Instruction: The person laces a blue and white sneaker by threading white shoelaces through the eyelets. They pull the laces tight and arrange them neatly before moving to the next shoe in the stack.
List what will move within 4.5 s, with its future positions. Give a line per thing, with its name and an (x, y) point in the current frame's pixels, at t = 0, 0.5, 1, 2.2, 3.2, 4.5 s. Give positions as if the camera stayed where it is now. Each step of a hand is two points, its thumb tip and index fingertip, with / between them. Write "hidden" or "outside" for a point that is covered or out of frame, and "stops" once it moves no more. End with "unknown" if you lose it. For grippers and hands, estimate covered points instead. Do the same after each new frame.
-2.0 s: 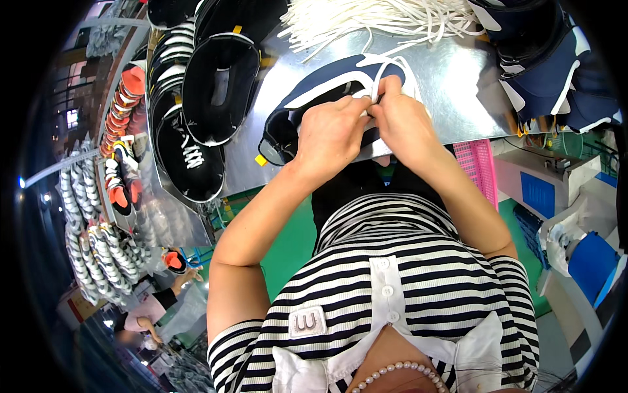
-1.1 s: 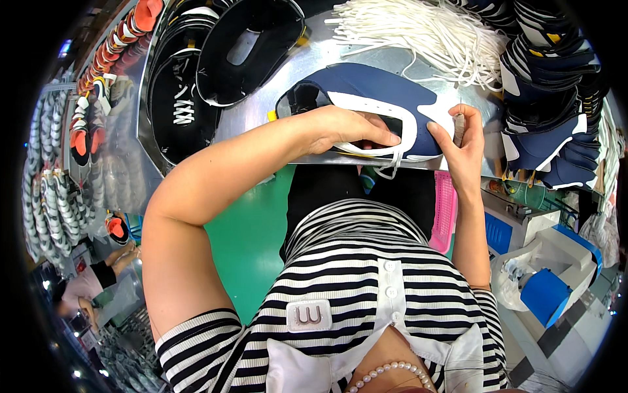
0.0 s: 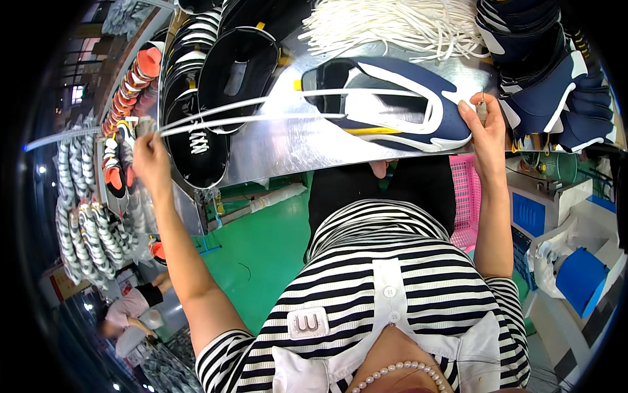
navy and white sneaker upper: (385, 104) (378, 102) (361, 116) (370, 111) (372, 116) (359, 122)
white shoelace: (270, 108) (399, 120) (403, 131) (409, 142) (397, 132) (378, 147)
small lacing awl: (481, 110) (469, 114) (422, 104) hidden hidden hidden
left hand: (163, 128)/(161, 128) (374, 98)/(372, 90) (382, 89)/(383, 110) (385, 119)/(386, 135) (379, 151)/(374, 144) (376, 158)/(369, 150)
right hand: (456, 105)/(463, 101) (442, 110)/(444, 104) (400, 106)/(408, 89) (418, 112)/(421, 102) (423, 89)/(420, 80) (384, 138)/(380, 128)

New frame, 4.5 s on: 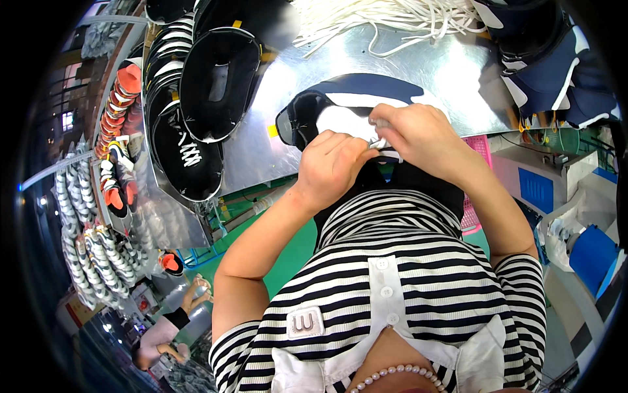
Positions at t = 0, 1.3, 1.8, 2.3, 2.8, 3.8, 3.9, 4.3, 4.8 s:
navy and white sneaker upper: (351, 116) (346, 116) (341, 114) (344, 108) (353, 100) (367, 93) (370, 93) (375, 70) (360, 91)
white shoelace: (376, 140) (386, 131) (374, 125) (369, 121) (373, 102) (391, 134) (394, 122) (407, 100) (398, 91)
small lacing awl: hidden (392, 95) (406, 119) (415, 116) (423, 114) (407, 173) (422, 142) (420, 149) (432, 83)
left hand: (375, 152)/(366, 145) (372, 122)/(335, 89) (360, 117)/(335, 100) (352, 123)/(333, 98) (347, 118)/(321, 89) (379, 118)/(381, 102) (378, 116)/(380, 101) (380, 102)/(385, 87) (386, 116)/(379, 99)
right hand: (381, 129)/(375, 118) (370, 102)/(368, 100) (385, 119)/(389, 109) (377, 110)/(381, 98) (401, 117)/(414, 109) (389, 177)/(390, 179) (399, 148)/(399, 150) (398, 147)/(398, 143) (408, 83)/(408, 77)

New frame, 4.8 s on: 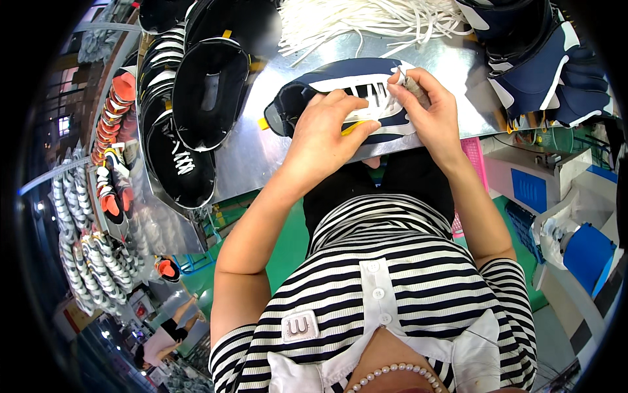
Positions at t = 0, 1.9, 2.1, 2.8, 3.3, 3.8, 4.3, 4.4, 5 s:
navy and white sneaker upper: (343, 100) (340, 110) (350, 110) (341, 115) (350, 109) stops
white shoelace: (381, 98) (370, 115) (386, 119) (375, 123) (365, 124) (377, 126) (378, 125) (378, 122) (370, 127)
small lacing awl: (414, 88) (406, 27) (403, 40) (391, 93) hidden hidden hidden hidden hidden
left hand: (369, 124)/(362, 107) (357, 142)/(358, 135) (364, 145)/(364, 138) (362, 113)/(334, 90) (357, 115)/(345, 92) (365, 115)/(336, 89) (360, 113)/(335, 88) (362, 113)/(336, 87) (357, 117)/(347, 94)
right hand: (390, 89)/(390, 83) (370, 74)/(370, 64) unknown

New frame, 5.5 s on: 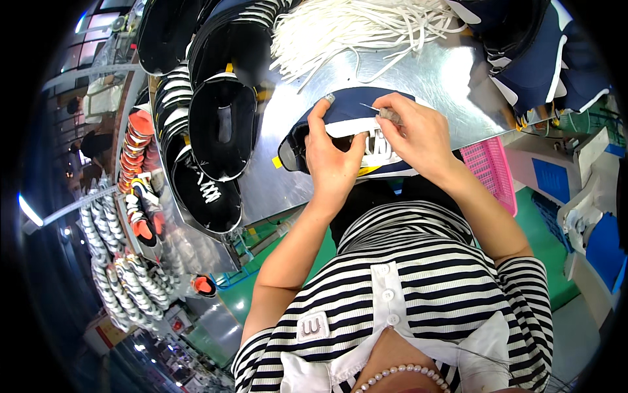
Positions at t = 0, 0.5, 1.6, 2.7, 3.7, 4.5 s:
navy and white sneaker upper: (353, 132) (360, 134) (358, 125) (362, 122) (361, 149) (212, 182)
navy and white sneaker upper: (224, 128) (224, 128) (224, 128) (224, 128) (224, 128) (253, 114)
white shoelace: (378, 146) (366, 145) (377, 126) (384, 117) (385, 147) (209, 183)
small lacing awl: (387, 115) (377, 134) (406, 143) (409, 151) (399, 102) (339, 48)
left hand: (363, 135)/(331, 104) (359, 144)/(344, 107) (353, 152)/(344, 138) (376, 148)/(366, 135) (339, 197)/(321, 179) (212, 129)/(191, 139)
right hand: (381, 119)/(380, 106) (377, 140)/(370, 129) (380, 147)/(381, 145) (391, 147)/(399, 145) (392, 108)/(391, 99) (320, 54)/(322, 53)

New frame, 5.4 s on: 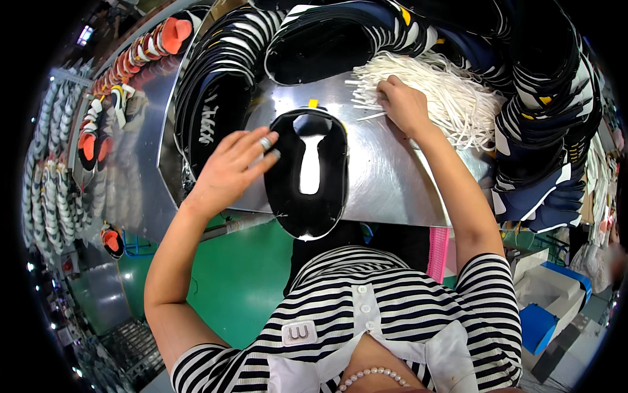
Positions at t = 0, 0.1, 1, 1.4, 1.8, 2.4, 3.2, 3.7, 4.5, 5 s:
navy and white sneaker upper: (307, 173) (307, 173) (358, 172) (350, 168) (366, 168) (367, 174) (343, 173) (345, 174) (367, 164) (349, 166)
white shoelace: hidden (384, 102) (540, 285) (395, 180) (400, 192) (395, 204) (383, 200) (376, 198) (394, 199) (395, 166)
small lacing awl: hidden hidden hidden (409, 148) (422, 179) (405, 197) (426, 175) (437, 163) (440, 232) (414, 158)
left hand: (256, 167)/(274, 157) (252, 179)/(270, 168) (369, 126)/(369, 114) (345, 181)/(325, 172) (385, 147)/(392, 165) (391, 180)/(395, 177) (370, 184)/(369, 180) (358, 200)/(352, 183) (378, 191)/(380, 179) (384, 185)/(374, 172)

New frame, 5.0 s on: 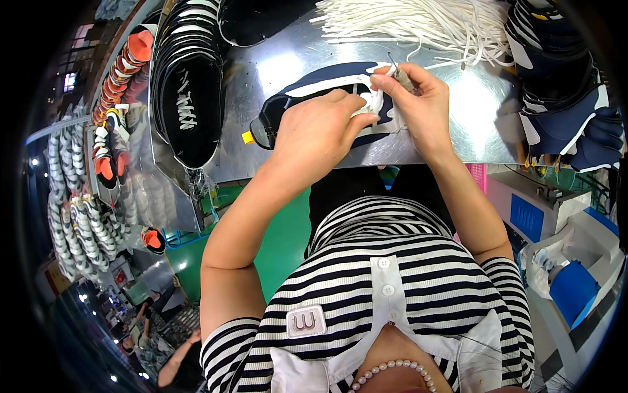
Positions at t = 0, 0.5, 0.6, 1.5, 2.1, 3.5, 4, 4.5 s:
navy and white sneaker upper: (329, 106) (336, 104) (337, 104) (340, 114) (332, 105) (376, 99) (363, 115) (367, 110)
white shoelace: (381, 93) (384, 81) (385, 81) (376, 83) (379, 159) (406, 136) (407, 125) (403, 134)
small lacing awl: (402, 79) (409, 118) (409, 120) (426, 110) (438, 103) (460, 113) (420, 97) (427, 123)
left hand: (371, 118)/(359, 106) (368, 92)/(353, 94) (368, 91)/(353, 94) (358, 124)/(369, 105) (371, 132)/(366, 135) (371, 90)/(370, 83) (390, 84)/(391, 109) (384, 106)/(381, 108)
right hand: (374, 78)/(375, 75) (394, 113)/(398, 110) (393, 118)/(398, 115) (374, 121)/(381, 113) (401, 105)/(421, 83) (435, 107)/(432, 92) (397, 99)/(405, 81) (412, 116)/(416, 109)

